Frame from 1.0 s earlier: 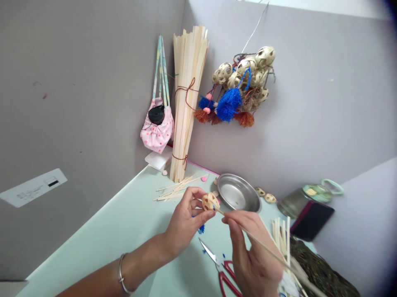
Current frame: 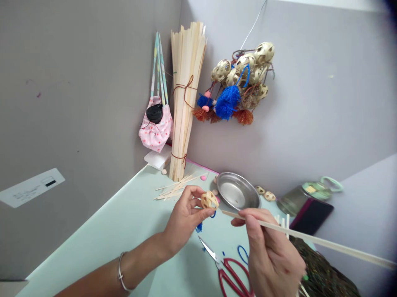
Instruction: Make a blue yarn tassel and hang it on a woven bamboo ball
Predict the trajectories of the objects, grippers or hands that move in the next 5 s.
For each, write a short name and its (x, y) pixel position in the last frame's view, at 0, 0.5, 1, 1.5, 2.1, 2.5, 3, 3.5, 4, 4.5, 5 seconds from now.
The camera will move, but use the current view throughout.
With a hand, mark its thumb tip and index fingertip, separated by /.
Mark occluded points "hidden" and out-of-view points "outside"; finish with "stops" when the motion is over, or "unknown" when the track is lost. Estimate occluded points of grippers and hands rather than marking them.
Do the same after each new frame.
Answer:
woven bamboo ball: (210, 200) (207, 197) (207, 197) (206, 195) (206, 194) (205, 195) (206, 200) (206, 202) (208, 200) (211, 198) (206, 210)
blue yarn tassel: (199, 226) (199, 224) (201, 225) (198, 217) (195, 224) (194, 217) (194, 236) (194, 233) (195, 220) (193, 220) (182, 230)
thin bamboo strip: (298, 235) (294, 242) (276, 234) (259, 228) (256, 227) (256, 226) (261, 232) (262, 230) (262, 224) (264, 224) (212, 204)
left hand: (214, 208)/(203, 196) (210, 198)/(202, 194) (210, 200)/(203, 194) (207, 198)/(200, 193) (203, 199)/(199, 194) (202, 198)/(202, 199) (201, 198)/(204, 199) (198, 200)/(201, 204) (201, 197)/(200, 200) (204, 196)/(202, 200) (201, 194)/(199, 197)
right hand: (249, 218)/(238, 220) (237, 218)/(230, 217) (227, 210)/(223, 206) (224, 206)/(219, 204) (222, 206)/(218, 204) (223, 206)/(218, 202) (219, 208)/(214, 206) (219, 209)/(214, 208) (224, 207)/(220, 204) (227, 207)/(221, 203) (230, 202)/(220, 216)

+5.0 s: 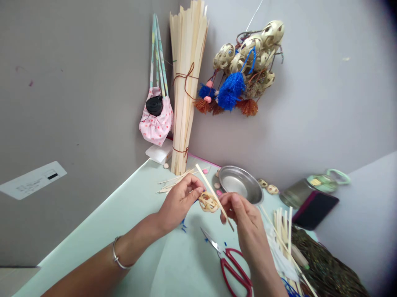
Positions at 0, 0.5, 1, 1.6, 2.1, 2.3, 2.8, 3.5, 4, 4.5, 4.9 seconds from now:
woven bamboo ball: (208, 202) (209, 201) (228, 197) (216, 187) (210, 199) (208, 204) (202, 221) (196, 211) (204, 212) (212, 213) (208, 218)
blue yarn tassel: (184, 221) (194, 217) (209, 206) (206, 220) (200, 217) (192, 201) (197, 219) (203, 198) (209, 191) (214, 188) (213, 189)
thin bamboo strip: (215, 196) (234, 189) (252, 185) (251, 182) (232, 187) (230, 220) (233, 251) (223, 243) (225, 243) hidden hidden
left hand: (202, 186)/(201, 189) (202, 188)/(201, 191) (203, 183)/(200, 187) (216, 206)/(212, 207) (214, 208)/(210, 203) (197, 202)/(205, 199) (202, 220)/(209, 222) (205, 195)/(200, 196) (207, 211)/(210, 215) (208, 200)/(213, 203) (209, 200)/(210, 206)
right hand: (233, 194)/(223, 208) (210, 208)/(210, 194) (229, 196)/(224, 193) (235, 189)/(232, 184) (217, 201)/(215, 202) (219, 198)/(215, 200) (206, 206)/(207, 212) (204, 204)/(203, 211) (209, 204)/(209, 204) (212, 203)/(213, 204) (214, 204)/(213, 203)

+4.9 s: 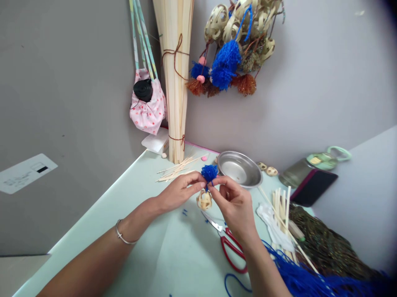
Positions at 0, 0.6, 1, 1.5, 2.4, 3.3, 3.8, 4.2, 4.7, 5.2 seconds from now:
woven bamboo ball: (205, 200) (205, 201) (191, 220) (187, 233) (192, 228) stops
blue yarn tassel: (209, 172) (208, 175) (199, 220) (203, 235) hidden (208, 233) stops
loose bundle of blue yarn: (313, 278) (313, 278) (313, 278) (313, 278) (343, 286) (309, 261) (300, 247) (300, 243) (293, 235) (268, 223)
left hand: (206, 183)/(207, 190) (205, 188)/(203, 189) (197, 201)/(197, 203) (194, 222)/(199, 213) (245, 261)/(263, 253) (179, 146)/(182, 151) (172, 146)/(176, 146) (197, 164)/(198, 168) (256, 208)/(252, 211) (258, 205)/(258, 201)
right hand: (211, 187)/(210, 187) (211, 187)/(210, 188) (213, 220)/(214, 215) (284, 224)/(278, 209) (273, 290)/(263, 278) (321, 248)/(316, 246) (311, 236)/(311, 218) (351, 243)/(344, 242) (293, 218)/(289, 214) (273, 213)/(270, 207)

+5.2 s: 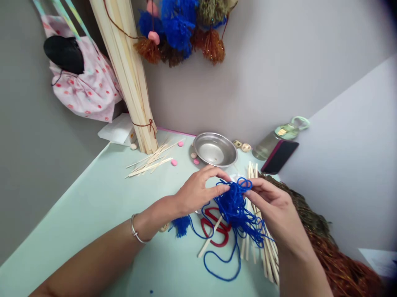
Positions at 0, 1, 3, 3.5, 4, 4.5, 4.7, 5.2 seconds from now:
loose bundle of blue yarn: (237, 206) (241, 207) (243, 173) (255, 176) (238, 175) (215, 186) (206, 183) (202, 180)
left hand: (230, 186)/(231, 181) (224, 179)/(222, 179) (171, 143)/(172, 142) (166, 139)/(168, 140) (162, 138)/(164, 139) (166, 140)/(168, 142) (167, 140)/(169, 140) (182, 145)/(180, 151)
right hand: (244, 190)/(241, 185) (256, 185)/(259, 190) (379, 199)/(390, 201) unknown

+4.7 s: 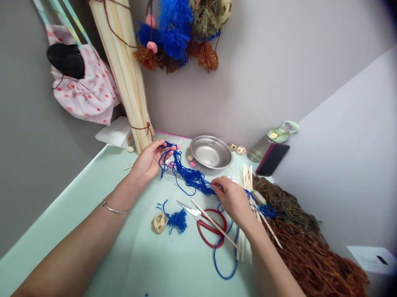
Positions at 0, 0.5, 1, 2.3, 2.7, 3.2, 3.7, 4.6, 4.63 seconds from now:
red-handled scissors: (199, 214) (199, 214) (199, 214) (213, 207) (213, 210) (224, 204) (199, 187) (205, 187) (207, 189)
loose bundle of blue yarn: (202, 183) (199, 181) (212, 196) (205, 186) (202, 187) (199, 186) (199, 187) (209, 188) (209, 188)
left hand: (164, 142)/(166, 143) (178, 147)/(176, 152) (204, 184)/(207, 193) (184, 151)/(192, 150) (183, 149)/(189, 151) (190, 161)/(196, 165) (201, 174)/(208, 176) (191, 160)/(202, 153) (190, 160)/(201, 155)
right hand: (213, 186)/(210, 187) (215, 181)/(214, 186) (271, 173)/(277, 185) (228, 212)/(215, 204) (225, 211)/(220, 208) (226, 224)/(220, 196) (197, 200)/(197, 180) (206, 200)/(206, 185) (208, 200)/(208, 186)

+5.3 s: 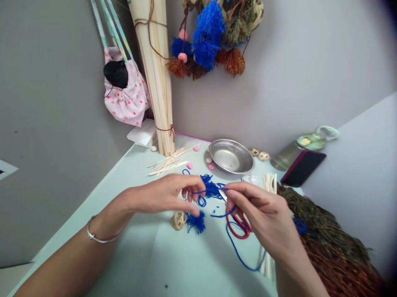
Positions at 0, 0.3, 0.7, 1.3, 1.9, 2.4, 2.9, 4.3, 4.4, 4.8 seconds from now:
woven bamboo ball: (179, 220) (185, 210) (206, 161) (211, 158) (215, 163) (214, 166) (212, 164) (206, 161) (207, 162) (210, 165)
blue yarn tassel: (196, 222) (194, 221) (203, 180) (198, 179) (199, 182) (199, 184) (199, 184) (196, 186) (196, 186) (200, 191)
thin bamboo strip: (256, 207) (256, 207) (256, 207) (256, 207) (256, 207) (256, 207) (256, 207) (274, 214) (266, 208) (309, 229)
short blue yarn strand: (218, 190) (233, 178) (247, 152) (244, 149) (239, 150) (240, 153) (221, 164) (214, 157) (215, 158) (218, 164)
left hand: (200, 217)/(205, 205) (184, 220)/(195, 212) (208, 153)/(214, 159) (214, 147)/(228, 149) (215, 150)/(232, 154) (219, 154)/(227, 151) (215, 152)/(223, 148) (208, 149)/(217, 147) (209, 151)/(218, 147) (213, 158)/(223, 151)
right hand: (228, 191)/(221, 192) (242, 181)/(236, 186) (258, 154)/(252, 156) (257, 151)/(253, 150) (250, 151)/(245, 152) (250, 151)/(246, 151) (267, 172)/(264, 173) (240, 189)/(235, 184) (242, 187)/(235, 178) (266, 182)/(264, 175)

